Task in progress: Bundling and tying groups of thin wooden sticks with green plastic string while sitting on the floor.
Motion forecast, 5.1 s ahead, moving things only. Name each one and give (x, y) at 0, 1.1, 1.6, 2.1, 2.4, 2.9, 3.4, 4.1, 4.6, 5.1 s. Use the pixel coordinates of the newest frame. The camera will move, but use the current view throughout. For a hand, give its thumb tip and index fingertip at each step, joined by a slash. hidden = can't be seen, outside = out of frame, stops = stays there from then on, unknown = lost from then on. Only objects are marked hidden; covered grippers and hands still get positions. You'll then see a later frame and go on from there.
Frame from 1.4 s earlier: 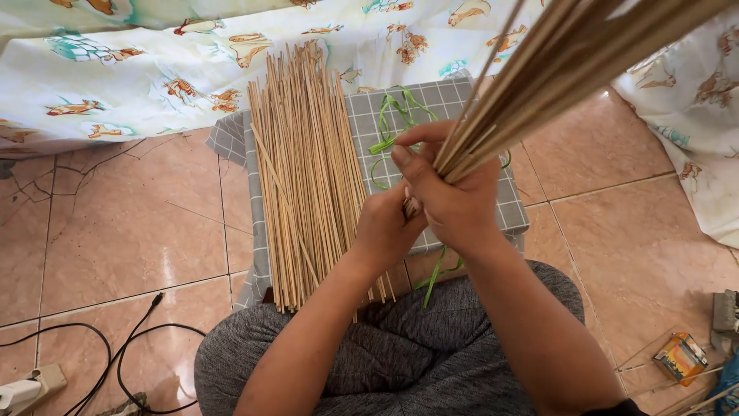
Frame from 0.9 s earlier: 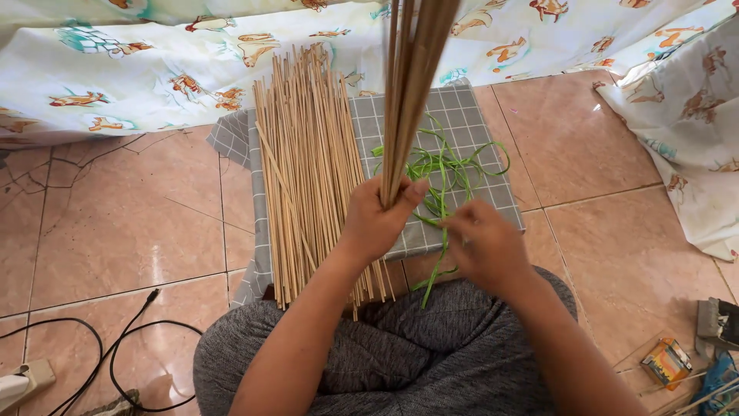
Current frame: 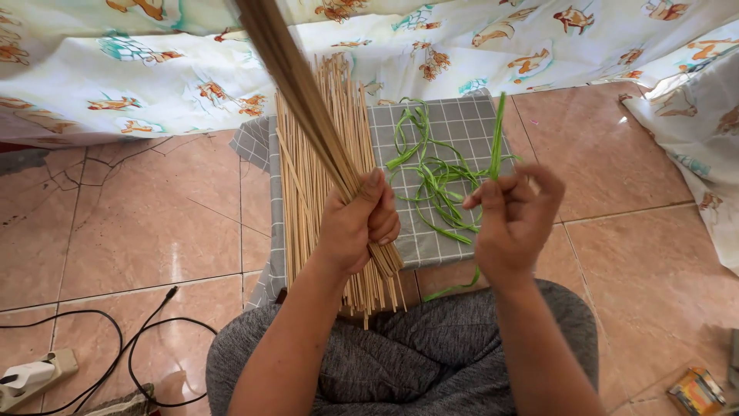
bundle of thin wooden sticks: (314, 121) (272, 113) (275, 132) (288, 163) (296, 148) (304, 151) (288, 145) (311, 162) (335, 155) (332, 101)
piece of green plastic string: (490, 196) (443, 269) (476, 211) (467, 208) (466, 208) (464, 213) (461, 213) (420, 224) (410, 249) (488, 213)
left hand: (374, 171)/(393, 206) (419, 189)/(449, 204) (329, 210)/(339, 251) (294, 238)/(285, 257) (311, 209)/(290, 218) (312, 208)/(288, 208) (295, 201)/(288, 211) (321, 211)/(319, 229) (371, 213)/(372, 214) (422, 172)/(416, 169)
right hand: (493, 183)/(524, 166) (405, 260)/(403, 260) (449, 202)/(454, 205) (441, 201)/(442, 210) (438, 205)/(437, 214) (436, 206)/(436, 216) (433, 205)/(433, 214) (395, 230)/(398, 221) (396, 253)/(390, 264) (469, 205)/(460, 210)

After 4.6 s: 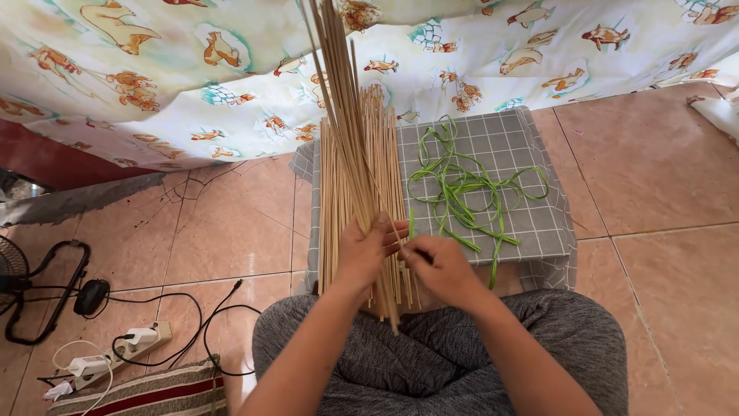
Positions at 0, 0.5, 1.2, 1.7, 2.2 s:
bundle of thin wooden sticks: (356, 168) (339, 125) (447, 119) (341, 145) (345, 149)
piece of green plastic string: (416, 248) (483, 218) (494, 211) (466, 237) (436, 261)
left hand: (382, 215)/(387, 217) (410, 178)/(408, 176) (450, 186)/(447, 217) (402, 187)/(408, 212) (397, 190)/(405, 221)
right hand: (405, 252)/(401, 262) (472, 212)/(465, 217) (476, 199)/(471, 194) (448, 231)/(437, 226) (408, 267)/(413, 266)

